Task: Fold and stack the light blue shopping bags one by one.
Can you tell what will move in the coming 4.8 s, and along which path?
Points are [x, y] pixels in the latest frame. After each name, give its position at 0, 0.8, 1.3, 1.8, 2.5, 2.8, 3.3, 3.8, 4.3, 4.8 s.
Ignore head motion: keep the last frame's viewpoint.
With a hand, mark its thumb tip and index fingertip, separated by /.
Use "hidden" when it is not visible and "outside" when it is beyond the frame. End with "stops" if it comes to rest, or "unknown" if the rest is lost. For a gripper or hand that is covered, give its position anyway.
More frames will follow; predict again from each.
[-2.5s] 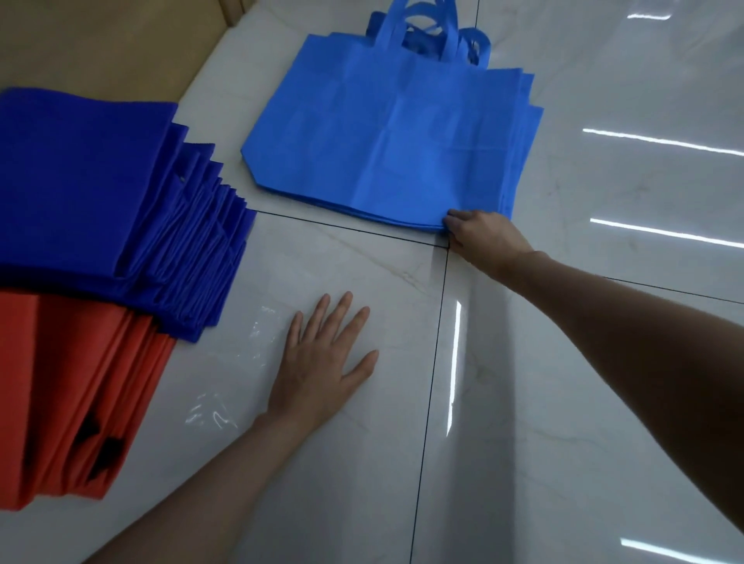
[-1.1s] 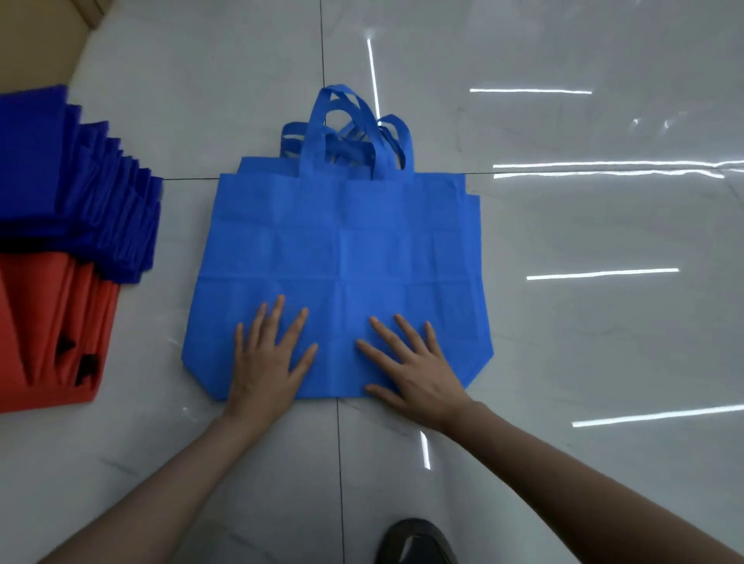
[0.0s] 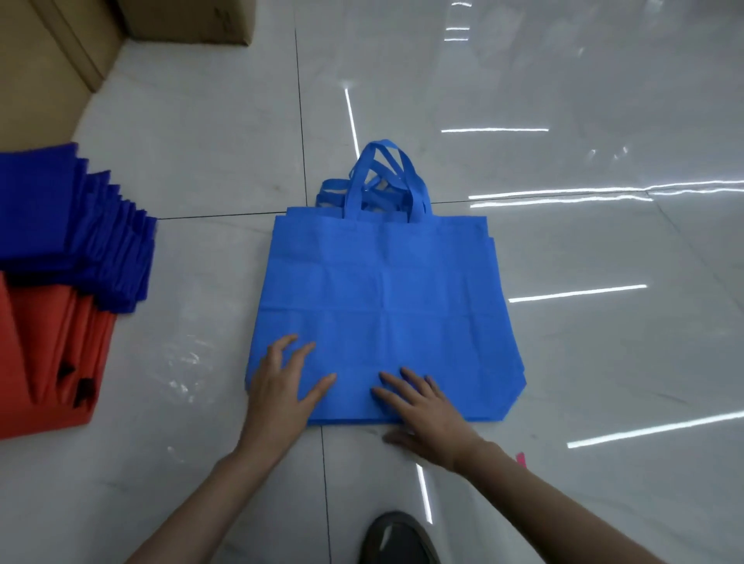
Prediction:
light blue shopping bag: [384, 316] [374, 300] [365, 330] [365, 330] [355, 338] [355, 339] [360, 328] [355, 340] [348, 338] [355, 269]
left hand: [337, 372]/[310, 347] [265, 320]/[270, 311] [245, 322]/[232, 351] [307, 325]/[301, 321] [302, 338]/[295, 329] [303, 336]/[297, 324] [303, 333]/[290, 335] [335, 299]/[318, 297] [319, 300]/[318, 310] [313, 302]/[311, 309]
right hand: [387, 433]/[380, 394] [490, 351]/[485, 345] [483, 318]/[494, 335] [335, 335]/[336, 310] [388, 286]/[410, 268] [363, 249]/[376, 234] [395, 370]/[371, 340] [409, 368]/[379, 329] [384, 375]/[374, 330] [382, 289]/[394, 324]

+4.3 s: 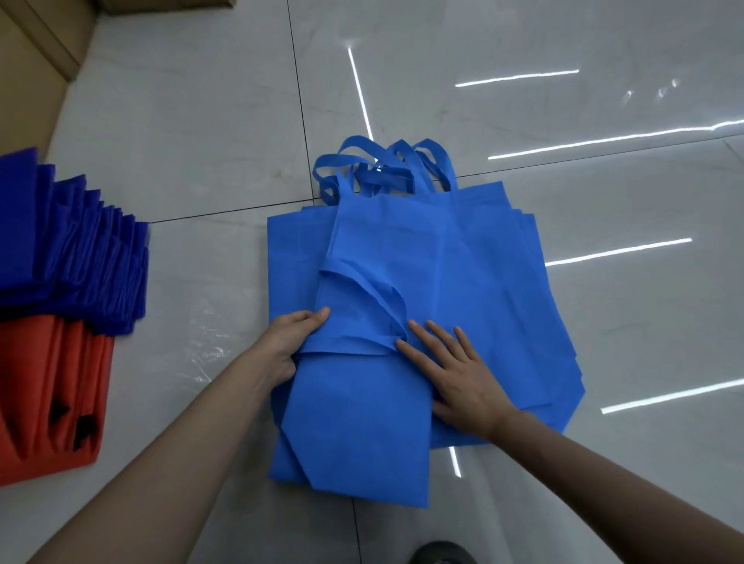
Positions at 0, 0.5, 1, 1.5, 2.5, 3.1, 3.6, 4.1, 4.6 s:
light blue shopping bag: [370, 349] [373, 268] [364, 277] [363, 309] [295, 327] outside outside outside outside
left hand: [333, 308]/[333, 319] [327, 312]/[325, 319] [330, 302]/[303, 302] [326, 335]/[320, 309] [259, 354]/[224, 330] outside outside outside/[63, 563] [265, 482]/[244, 434]
right hand: [414, 391]/[400, 338] [406, 292]/[423, 330] [419, 277]/[448, 281] [337, 336]/[344, 307] [337, 280]/[356, 283] [148, 494]/[129, 499] [25, 532]/[45, 491] [199, 485]/[207, 472] [339, 451]/[343, 418]

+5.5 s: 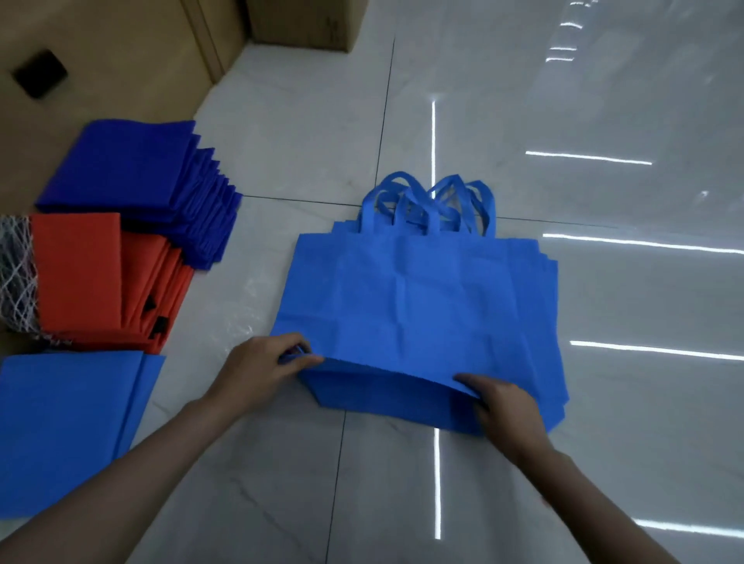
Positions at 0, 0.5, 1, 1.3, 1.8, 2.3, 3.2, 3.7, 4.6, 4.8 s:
light blue shopping bag: [407, 320] [408, 328] [396, 336] [402, 344] [414, 355] [401, 360] [409, 356] [391, 369] [386, 367] [390, 360]
left hand: [322, 359]/[307, 357] [288, 339]/[293, 333] [280, 329]/[270, 345] [289, 334]/[272, 344] [325, 339]/[315, 323] [323, 348]/[313, 329] [341, 344]/[332, 315] [319, 341]/[309, 359] [333, 326]/[345, 318] [345, 358]/[372, 338]
right hand: [477, 396]/[455, 376] [533, 382]/[521, 367] [523, 348]/[528, 369] [507, 362]/[528, 347] [338, 347]/[338, 326] [458, 318]/[472, 307] [424, 346]/[407, 335] [440, 424]/[428, 375] [420, 400]/[414, 358] [428, 392]/[416, 360]

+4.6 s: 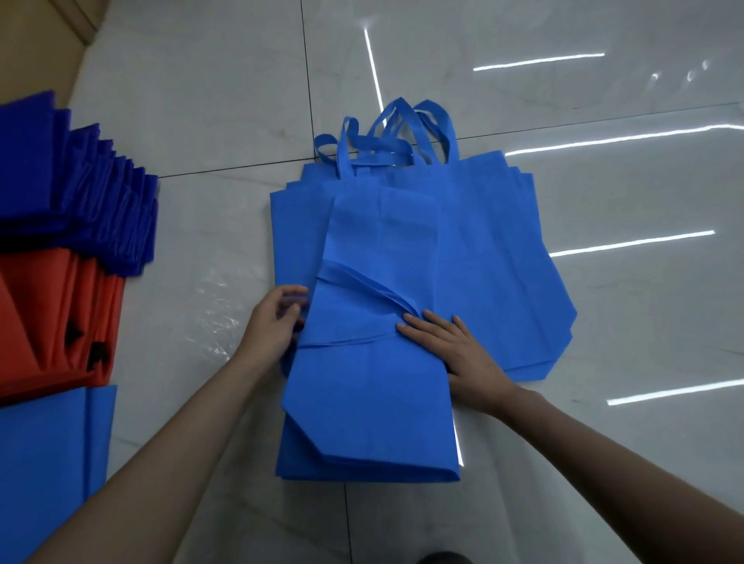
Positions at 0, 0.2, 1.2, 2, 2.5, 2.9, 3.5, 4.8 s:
light blue shopping bag: [372, 331] [375, 324] [389, 307] [388, 318] [376, 330] [294, 371] [55, 483] [58, 463]
left hand: [300, 306]/[311, 294] [321, 338]/[345, 308] [345, 327]/[331, 330] [377, 333]/[355, 316] [352, 341]/[325, 318] [216, 388]/[177, 373] outside [199, 451]/[197, 424]
right hand: [413, 363]/[397, 319] [420, 353]/[399, 320] [357, 307]/[365, 281] [378, 310]/[364, 285] [398, 262]/[426, 264] [316, 298]/[338, 318] [34, 471]/outside [343, 411]/[340, 373]

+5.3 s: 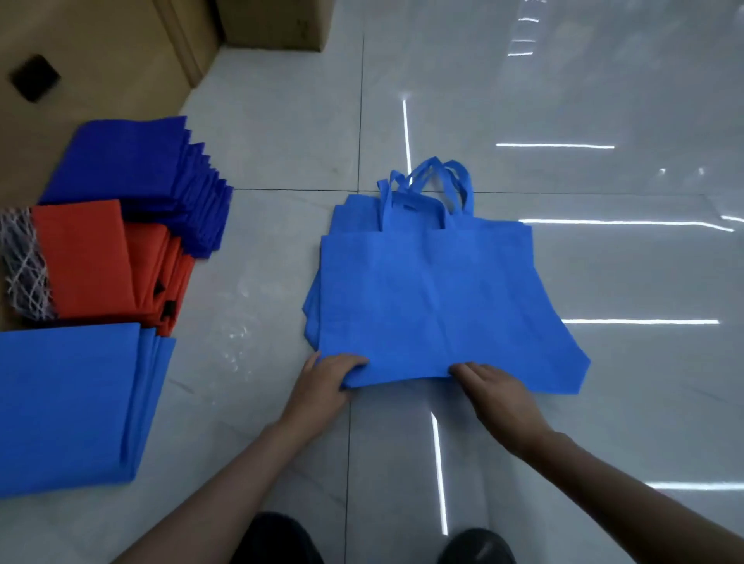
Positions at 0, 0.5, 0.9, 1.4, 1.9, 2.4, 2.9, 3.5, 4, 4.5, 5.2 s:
light blue shopping bag: [439, 305] [426, 312] [428, 336] [427, 350] [426, 353] [422, 355] [430, 360] [432, 364] [405, 362] [405, 344] [422, 285]
left hand: [353, 380]/[366, 353] [328, 303]/[316, 313] [320, 332]/[316, 344] [360, 348]/[347, 343] [359, 352]/[346, 341] [366, 334]/[359, 315] [368, 340]/[366, 327] [400, 302]/[388, 295] [402, 304]/[389, 316] [360, 317]/[367, 303] [387, 291]/[365, 303]
right hand: [466, 396]/[456, 383] [548, 329]/[561, 349] [551, 344]/[551, 357] [468, 338]/[482, 316] [419, 345]/[416, 325] [438, 288]/[457, 269] [433, 285]/[431, 257] [468, 397]/[440, 372] [466, 402]/[429, 366] [444, 376]/[429, 346] [468, 300]/[471, 322]

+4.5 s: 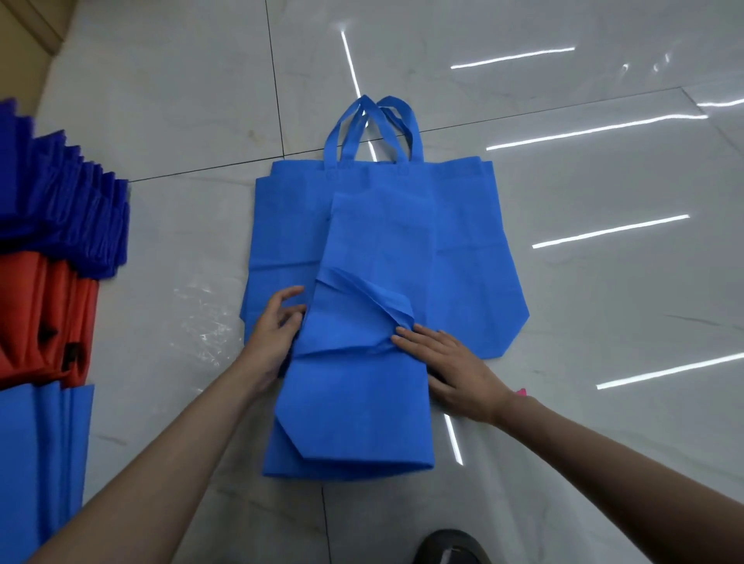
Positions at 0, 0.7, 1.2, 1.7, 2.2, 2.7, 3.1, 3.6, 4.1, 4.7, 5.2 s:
light blue shopping bag: [363, 337] [373, 263] [365, 305] [368, 302] [325, 309] [90, 422] outside outside outside stops
light blue shopping bag: [401, 250] [401, 250] [401, 250] [401, 250] [401, 250] [401, 250] [401, 250] [401, 250] [401, 250] [394, 272] [367, 270]
left hand: [307, 315]/[311, 296] [334, 277]/[312, 295] [329, 328]/[301, 311] [333, 321]/[327, 300] [276, 326]/[236, 317] [85, 481]/outside outside [104, 480]/[22, 451] [225, 440]/[210, 388] [286, 387]/[290, 355] [207, 306]/[214, 302]
right hand: [412, 367]/[391, 334] [429, 268]/[436, 295] [352, 319]/[357, 300] [386, 281]/[401, 262] [361, 266]/[374, 270] [77, 359]/[89, 332] [61, 484]/[11, 448] [163, 461]/[131, 439] [303, 395]/[310, 358] [376, 362]/[367, 342] [487, 345]/[463, 322]

